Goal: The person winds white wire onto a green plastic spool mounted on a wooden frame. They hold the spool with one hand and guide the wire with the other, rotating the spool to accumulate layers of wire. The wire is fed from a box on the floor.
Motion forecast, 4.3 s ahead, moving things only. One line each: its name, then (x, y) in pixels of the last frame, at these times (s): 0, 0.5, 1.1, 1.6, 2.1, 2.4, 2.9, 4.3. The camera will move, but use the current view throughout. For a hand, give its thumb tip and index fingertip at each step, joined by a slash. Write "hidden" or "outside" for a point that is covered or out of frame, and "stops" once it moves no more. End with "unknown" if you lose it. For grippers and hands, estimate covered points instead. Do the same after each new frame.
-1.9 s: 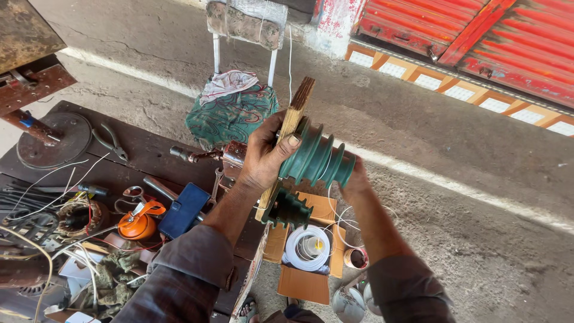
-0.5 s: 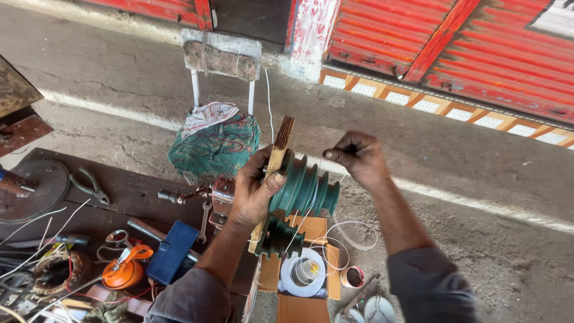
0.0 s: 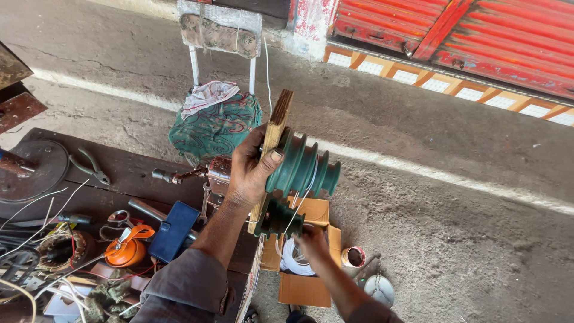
white wire: (311, 181) (311, 183) (309, 175) (309, 168) (309, 175) (308, 173) (311, 173) (312, 180)
green stepped spool on wooden board: (290, 172) (292, 172) (292, 153) (290, 155) (288, 154) (286, 157) (290, 163) (290, 162)
left hand: (279, 156)/(278, 128) (282, 152)/(283, 126) (281, 134)/(278, 110) (277, 137)/(278, 115) (274, 138)/(275, 113) (272, 140)/(273, 113) (277, 146)/(276, 116) (276, 147)/(276, 118)
right hand: (290, 229)/(290, 227) (327, 201)/(334, 206) (295, 197)/(290, 199) (309, 208)/(321, 215) (302, 172)/(301, 171) (281, 238)/(290, 245) (324, 146)/(342, 137) (300, 198)/(294, 197)

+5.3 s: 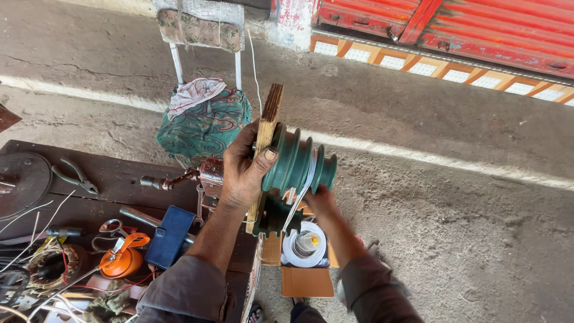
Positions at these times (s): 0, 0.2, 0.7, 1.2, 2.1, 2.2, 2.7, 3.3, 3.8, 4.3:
right hand: (304, 181)/(300, 178) (287, 234)/(290, 240) (327, 143)/(352, 138) (287, 232)/(286, 235) (308, 177)/(301, 177) (295, 207)/(290, 207) (306, 214)/(311, 215) (292, 217)/(289, 219) (320, 207)/(326, 216) (293, 194)/(290, 192)

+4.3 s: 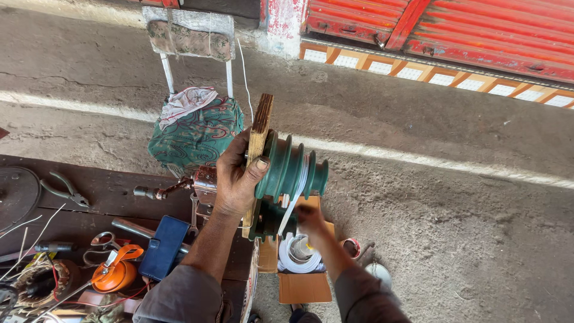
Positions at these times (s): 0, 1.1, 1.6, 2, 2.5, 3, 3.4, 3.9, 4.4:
right hand: (288, 200)/(285, 198) (290, 201)/(287, 207) (294, 234)/(301, 228) (307, 156)/(307, 159) (276, 260)/(287, 267) (311, 141)/(320, 138) (289, 219)/(286, 223) (307, 206)/(309, 207) (294, 200)/(293, 201)

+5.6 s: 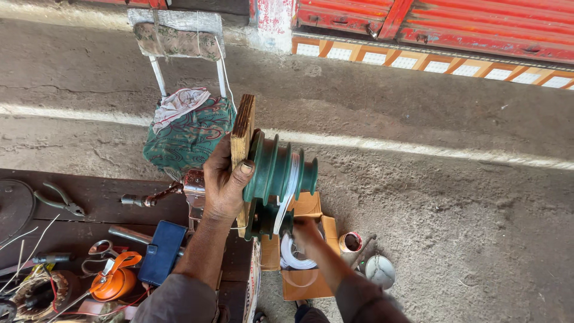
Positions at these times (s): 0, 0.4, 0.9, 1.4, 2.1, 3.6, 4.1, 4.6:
right hand: (288, 222)/(283, 222) (280, 241)/(293, 246) (300, 167)/(296, 170) (273, 265)/(283, 268) (288, 198)/(286, 200) (279, 257)/(290, 258) (298, 139)/(304, 143) (275, 253)/(284, 264)

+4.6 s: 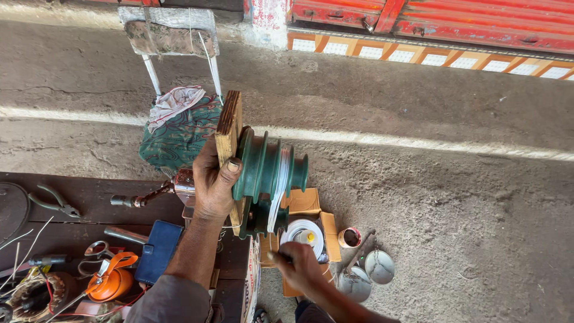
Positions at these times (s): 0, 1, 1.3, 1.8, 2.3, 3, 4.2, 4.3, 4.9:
right hand: (268, 252)/(278, 264) (282, 216)/(277, 218) (272, 258)/(280, 263) (297, 131)/(310, 130) (277, 234)/(279, 237) (294, 126)/(301, 129) (288, 141)/(292, 142) (287, 173)/(284, 173) (278, 247)/(291, 253)

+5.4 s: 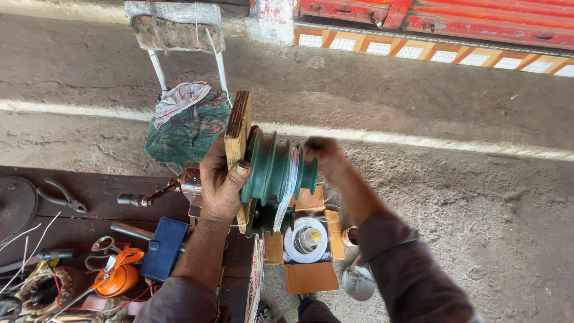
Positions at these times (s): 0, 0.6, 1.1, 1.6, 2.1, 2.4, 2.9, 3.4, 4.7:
white wire: (291, 178) (290, 179) (288, 179) (285, 181) (289, 181) (292, 177) (288, 176) (281, 171) (282, 164)
green stepped spool on wooden board: (266, 170) (267, 171) (265, 171) (264, 172) (265, 171) (267, 170) (260, 156) stops
left hand: (246, 170)/(244, 130) (244, 166)/(243, 132) (244, 171)/(243, 133) (242, 169)/(243, 137) (243, 171)/(243, 133) (248, 165)/(232, 124) (288, 218)/(272, 206) (278, 210)/(272, 199) (230, 116)/(194, 77)
right hand: (299, 143)/(299, 146) (278, 272)/(288, 274) (299, 142)/(310, 139) (283, 232)/(281, 236) (301, 210)/(305, 212) (300, 142)/(310, 143) (301, 144)/(309, 142) (298, 141)/(305, 140) (297, 132)/(307, 133)

